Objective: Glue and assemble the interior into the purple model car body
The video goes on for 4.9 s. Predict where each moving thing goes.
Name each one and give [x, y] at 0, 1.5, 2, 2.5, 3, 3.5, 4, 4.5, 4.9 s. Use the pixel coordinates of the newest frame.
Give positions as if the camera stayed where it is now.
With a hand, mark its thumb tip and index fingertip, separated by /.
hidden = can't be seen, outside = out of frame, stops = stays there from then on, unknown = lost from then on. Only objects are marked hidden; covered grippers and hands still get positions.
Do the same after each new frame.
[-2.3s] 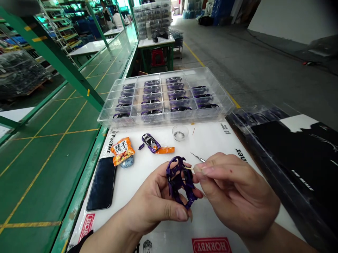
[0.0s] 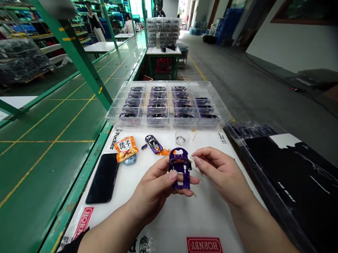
purple model car body: [180, 169] [173, 167] [172, 166] [174, 167] [174, 168] [174, 168] [174, 168] [174, 168] [171, 166]
wooden toothpick: [194, 137] [195, 136] [198, 133] [188, 138] [187, 137] [190, 135] [192, 134] [193, 141] [183, 153]
left hand: [180, 171]/[186, 159] [175, 166]/[176, 162] [175, 163]/[178, 163] [177, 165]/[179, 164] [178, 166]/[179, 164] [178, 166]/[180, 164] [178, 166]/[180, 165] [178, 165]/[180, 164] [176, 163]/[178, 162]
right hand: [194, 158]/[192, 157] [195, 131]/[195, 132] [200, 129]/[200, 130] [189, 134]/[187, 135] [189, 134]/[189, 135] [193, 131]/[193, 132] [195, 130]/[197, 130] [195, 135]/[197, 135] [185, 147]/[186, 148]

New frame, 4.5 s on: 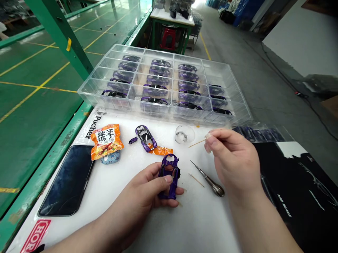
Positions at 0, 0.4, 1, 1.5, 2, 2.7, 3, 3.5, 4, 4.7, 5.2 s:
wooden toothpick: [198, 143] [180, 159] [177, 159] [177, 160] [177, 159] [191, 138] [189, 137] [192, 134] [192, 134] [191, 145] [174, 164]
left hand: [176, 177]/[178, 172] [173, 173]/[175, 168] [174, 173]/[177, 166] [174, 174]/[177, 167] [173, 174]/[176, 167] [176, 176]/[179, 172] [178, 181]/[180, 176] [177, 181]/[181, 178] [178, 183]/[182, 178] [178, 182]/[180, 176] [176, 183]/[180, 173]
right hand: [206, 138]/[209, 137] [189, 153]/[191, 155] [186, 155]/[186, 158] [185, 155]/[185, 158] [184, 155]/[184, 158] [197, 135]/[196, 137] [194, 134]/[191, 134] [198, 133]/[195, 133] [198, 132]/[196, 133] [201, 141]/[201, 141] [179, 160]/[178, 163]

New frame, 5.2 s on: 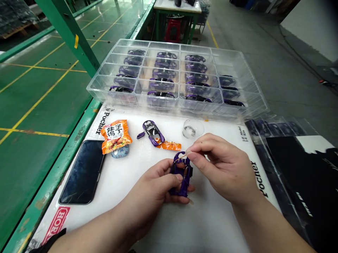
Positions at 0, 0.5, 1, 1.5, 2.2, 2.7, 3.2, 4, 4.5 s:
purple model car body: [181, 174] [181, 174] [181, 174] [180, 173] [184, 172] [188, 169] [196, 175] [185, 161] [185, 164]
wooden toothpick: [184, 157] [182, 157] [183, 157] [211, 135] [207, 132] stops
left hand: [186, 176]/[189, 167] [187, 176]/[190, 167] [187, 176]/[190, 168] [186, 177]/[187, 169] [187, 176]/[189, 164] [177, 163]/[190, 157] [188, 188]/[201, 165] [185, 179]/[170, 146] [189, 183]/[171, 151]
right hand: [189, 153]/[188, 156] [187, 154]/[186, 157] [187, 154]/[186, 157] [222, 131]/[221, 132] [212, 129]/[208, 130] [218, 129]/[219, 123] [210, 190]/[209, 153] [202, 165]/[203, 140] [197, 166]/[200, 142]

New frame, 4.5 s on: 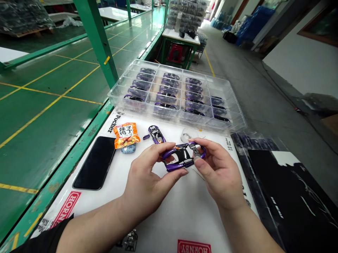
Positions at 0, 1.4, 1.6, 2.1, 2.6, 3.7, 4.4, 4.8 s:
purple model car body: [184, 156] [194, 164] [197, 166] [207, 143] [210, 141] [206, 143] stops
left hand: [186, 170]/[175, 146] [191, 192]/[182, 154] [200, 204]/[187, 157] [187, 181]/[180, 192] [186, 183]/[177, 194] [192, 192]/[194, 191] outside/[200, 235] outside
right hand: [193, 158]/[196, 141] [211, 173]/[210, 148] [215, 172]/[211, 148] [227, 147]/[219, 137] [231, 146]/[220, 136] [229, 145]/[216, 136] stops

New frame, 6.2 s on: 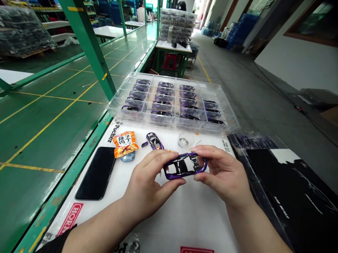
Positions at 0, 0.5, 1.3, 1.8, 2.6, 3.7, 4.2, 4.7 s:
purple model car body: [185, 165] [185, 167] [191, 173] [187, 170] [188, 173] [191, 178] [194, 181] [190, 176]
left hand: [181, 178]/[180, 157] [185, 182]/[180, 162] [189, 190]/[184, 167] [186, 185]/[181, 164] [187, 188]/[182, 166] [188, 196]/[182, 169] [189, 199]/[183, 171] [186, 192]/[181, 168]
right hand: [195, 178]/[200, 154] [194, 179]/[199, 155] [207, 196]/[192, 159] [202, 187]/[190, 156] [206, 196]/[191, 159] [188, 202]/[189, 164] [187, 198]/[191, 170] [186, 198]/[187, 164]

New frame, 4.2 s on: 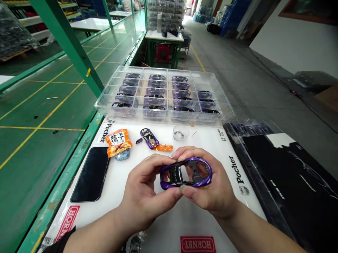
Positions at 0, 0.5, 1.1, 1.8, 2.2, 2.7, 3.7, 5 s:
purple model car body: [186, 174] [182, 169] [185, 176] [175, 161] [180, 163] [176, 163] [177, 163] [170, 152]
left hand: [183, 192]/[176, 164] [179, 185]/[173, 162] [183, 192]/[177, 167] [175, 172]/[167, 154] [187, 179]/[179, 159] [174, 167]/[186, 164] [169, 163]/[189, 163] [159, 164]/[166, 155]
right hand: [179, 192]/[182, 163] [179, 191]/[178, 157] [183, 198]/[183, 163] [191, 162]/[187, 143] [185, 149]/[180, 143] [190, 145]/[180, 140] [190, 148]/[180, 143] [190, 150]/[182, 135]

